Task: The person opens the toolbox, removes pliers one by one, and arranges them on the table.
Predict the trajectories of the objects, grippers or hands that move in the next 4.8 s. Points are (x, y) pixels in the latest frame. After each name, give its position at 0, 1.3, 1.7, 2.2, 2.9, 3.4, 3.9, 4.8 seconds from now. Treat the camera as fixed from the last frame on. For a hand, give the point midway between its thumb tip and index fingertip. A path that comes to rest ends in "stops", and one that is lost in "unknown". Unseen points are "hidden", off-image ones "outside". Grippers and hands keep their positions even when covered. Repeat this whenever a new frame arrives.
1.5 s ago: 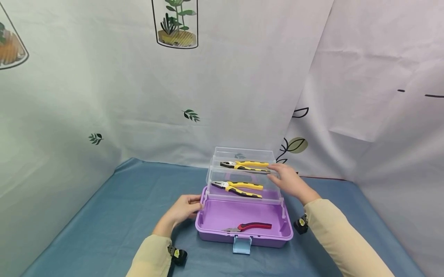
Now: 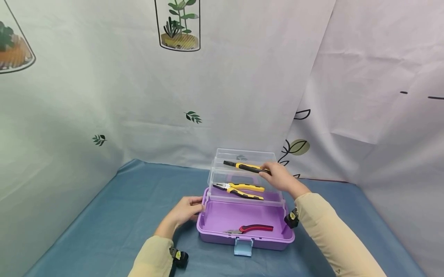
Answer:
yellow and black pliers: (247, 167) (250, 168) (251, 168) (251, 166) (251, 167) (251, 167) (251, 166) (263, 167)
right hand: (257, 172) (260, 173) (260, 173) (260, 174) (257, 180) (257, 174) (258, 172) (271, 173)

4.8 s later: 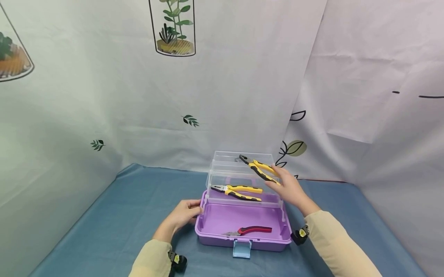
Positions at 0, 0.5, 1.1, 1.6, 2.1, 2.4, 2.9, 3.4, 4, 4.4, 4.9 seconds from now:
yellow and black pliers: (259, 168) (267, 169) (274, 173) (275, 174) (275, 173) (276, 173) (278, 173) (285, 177) (294, 182) (297, 184) (299, 185)
right hand: (267, 174) (275, 176) (282, 180) (283, 181) (283, 184) (282, 185) (284, 184) (289, 188) (298, 194) (302, 197) (305, 198)

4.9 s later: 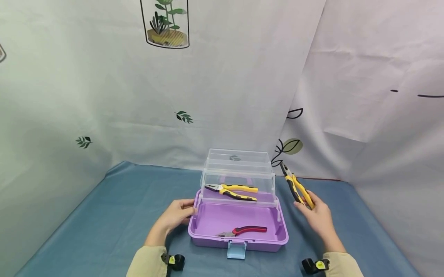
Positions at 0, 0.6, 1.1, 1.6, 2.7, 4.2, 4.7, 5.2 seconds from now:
yellow and black pliers: (296, 185) (298, 187) (299, 190) (301, 193) (302, 201) (300, 205) stops
right hand: (301, 198) (304, 200) (306, 203) (308, 206) (310, 213) (308, 217) stops

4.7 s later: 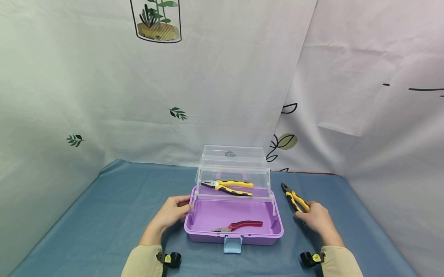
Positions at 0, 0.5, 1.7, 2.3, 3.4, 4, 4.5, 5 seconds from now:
yellow and black pliers: (295, 199) (294, 201) (293, 203) (294, 204) (280, 208) stops
right hand: (302, 212) (302, 214) (299, 217) (298, 214) (290, 199) (280, 195) (272, 193) (264, 191)

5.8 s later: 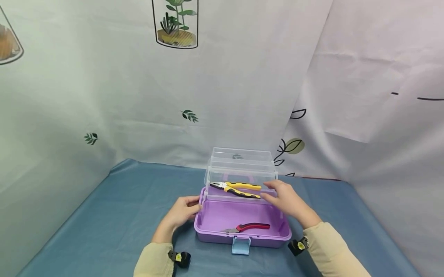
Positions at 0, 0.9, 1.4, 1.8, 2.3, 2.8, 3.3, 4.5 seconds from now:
right hand: (260, 191) (251, 190) (247, 191) (246, 192) (247, 191) (246, 191) (245, 200) (245, 193)

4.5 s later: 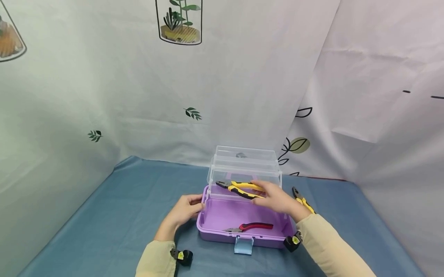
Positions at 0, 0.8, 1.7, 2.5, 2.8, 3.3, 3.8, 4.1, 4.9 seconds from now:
yellow and black pliers: (241, 189) (249, 187) (257, 187) (264, 187) (266, 186) (270, 185) (275, 184) (279, 183) (290, 181)
right hand: (248, 193) (258, 193) (266, 195) (273, 196) (275, 196) (279, 196) (284, 194) (286, 193) (296, 191)

